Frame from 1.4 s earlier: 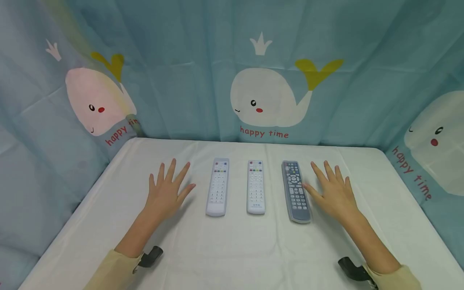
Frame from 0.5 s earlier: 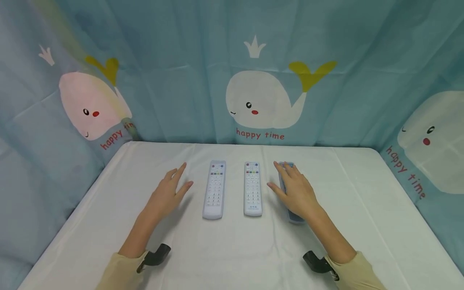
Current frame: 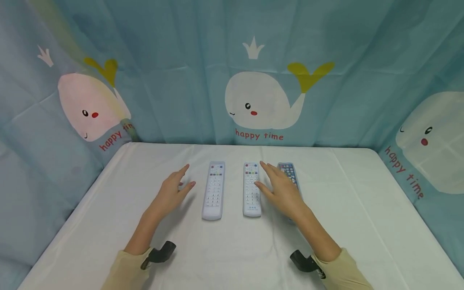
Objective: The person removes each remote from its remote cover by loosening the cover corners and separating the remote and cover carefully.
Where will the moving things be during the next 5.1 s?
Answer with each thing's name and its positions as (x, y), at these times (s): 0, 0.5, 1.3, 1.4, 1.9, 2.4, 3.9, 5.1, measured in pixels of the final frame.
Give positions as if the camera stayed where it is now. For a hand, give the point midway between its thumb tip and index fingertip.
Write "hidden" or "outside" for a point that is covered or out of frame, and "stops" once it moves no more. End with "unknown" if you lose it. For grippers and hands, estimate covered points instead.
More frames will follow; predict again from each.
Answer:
left hand: (185, 175) (190, 175) (195, 179) (195, 180) (197, 184) (201, 188) (201, 184) (200, 175)
right hand: (254, 174) (238, 174) (222, 179) (221, 181) (216, 186) (216, 191) (216, 185) (219, 178)

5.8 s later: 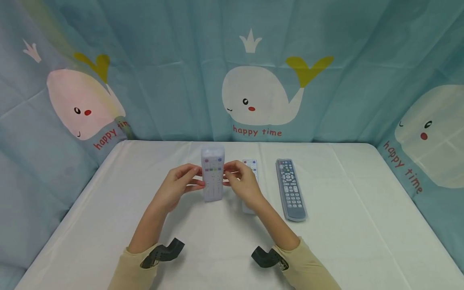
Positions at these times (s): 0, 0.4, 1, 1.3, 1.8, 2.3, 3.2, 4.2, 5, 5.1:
white remote control: (212, 176) (216, 179) (215, 182) (216, 184) (215, 187) (213, 188) (212, 190) stops
translucent silicone remote cover: (212, 177) (216, 179) (215, 183) (216, 185) (215, 187) (213, 189) (212, 190) stops
left hand: (196, 171) (201, 176) (202, 177) (202, 175) (202, 176) (201, 170) (198, 161) (196, 162) stops
right hand: (219, 171) (218, 171) (218, 174) (220, 171) (221, 168) (217, 167) (214, 161) stops

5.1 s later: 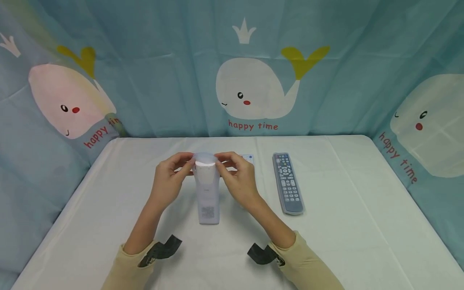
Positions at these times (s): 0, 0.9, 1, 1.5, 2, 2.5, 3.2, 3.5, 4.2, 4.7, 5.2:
white remote control: (207, 190) (207, 193) (207, 193) (206, 193) (207, 192) (209, 193) (214, 193) (215, 190) (209, 178) (205, 179) (203, 176)
translucent silicone remote cover: (207, 190) (207, 192) (207, 192) (206, 192) (207, 191) (209, 193) (214, 193) (215, 190) (209, 179) (205, 180) (204, 177)
left hand: (189, 159) (188, 161) (188, 160) (188, 161) (189, 160) (191, 163) (196, 186) (197, 191) (197, 189) (189, 190) (186, 185)
right hand: (211, 161) (211, 160) (211, 161) (211, 162) (207, 161) (200, 171) (205, 171) (209, 168) (217, 160) (216, 168) (220, 170)

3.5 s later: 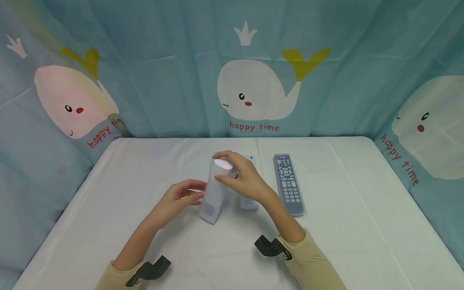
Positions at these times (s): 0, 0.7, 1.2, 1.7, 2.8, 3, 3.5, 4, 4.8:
white remote control: (216, 190) (210, 178) (205, 179) (204, 176) (207, 176) (206, 175) (210, 176) (211, 175) (214, 175)
translucent silicone remote cover: (216, 190) (210, 179) (205, 180) (205, 177) (207, 177) (207, 176) (211, 177) stops
left hand: (198, 191) (197, 189) (190, 189) (187, 184) (188, 185) (187, 185) (186, 187) (184, 189) (181, 187)
right hand: (210, 168) (218, 160) (217, 168) (221, 170) (224, 171) (225, 171) (227, 170) (230, 169) (233, 167)

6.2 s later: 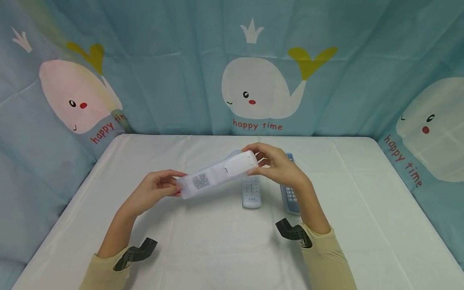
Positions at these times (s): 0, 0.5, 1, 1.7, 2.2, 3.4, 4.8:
white remote control: (222, 172) (225, 171) (229, 169) (230, 167) (227, 167) (236, 167) (253, 156)
translucent silicone remote cover: (215, 176) (214, 175) (215, 175) (216, 179) (215, 187) (224, 189) (226, 196)
left hand: (177, 184) (176, 184) (176, 184) (189, 193) (200, 195) (207, 203) (204, 213)
right hand: (240, 164) (243, 162) (247, 160) (245, 151) (240, 144) (245, 142) (264, 133)

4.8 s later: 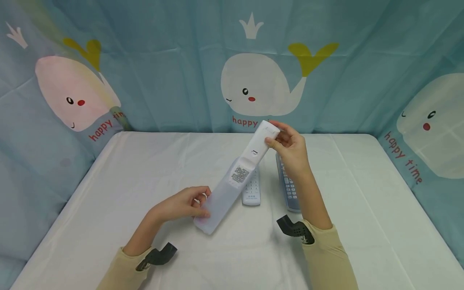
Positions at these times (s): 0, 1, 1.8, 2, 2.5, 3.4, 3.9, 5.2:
white remote control: (253, 154) (241, 163) (235, 157) (237, 157) (242, 150) (250, 146) (249, 147) (236, 159)
translucent silicone remote cover: (225, 194) (221, 213) (223, 208) (222, 209) (218, 208) (213, 203) (204, 198) (172, 203)
left hand: (203, 211) (216, 197) (215, 192) (215, 192) (211, 192) (205, 189) (195, 183) (162, 188)
right hand: (264, 130) (248, 136) (239, 138) (240, 138) (250, 132) (250, 139) (248, 138) (235, 152)

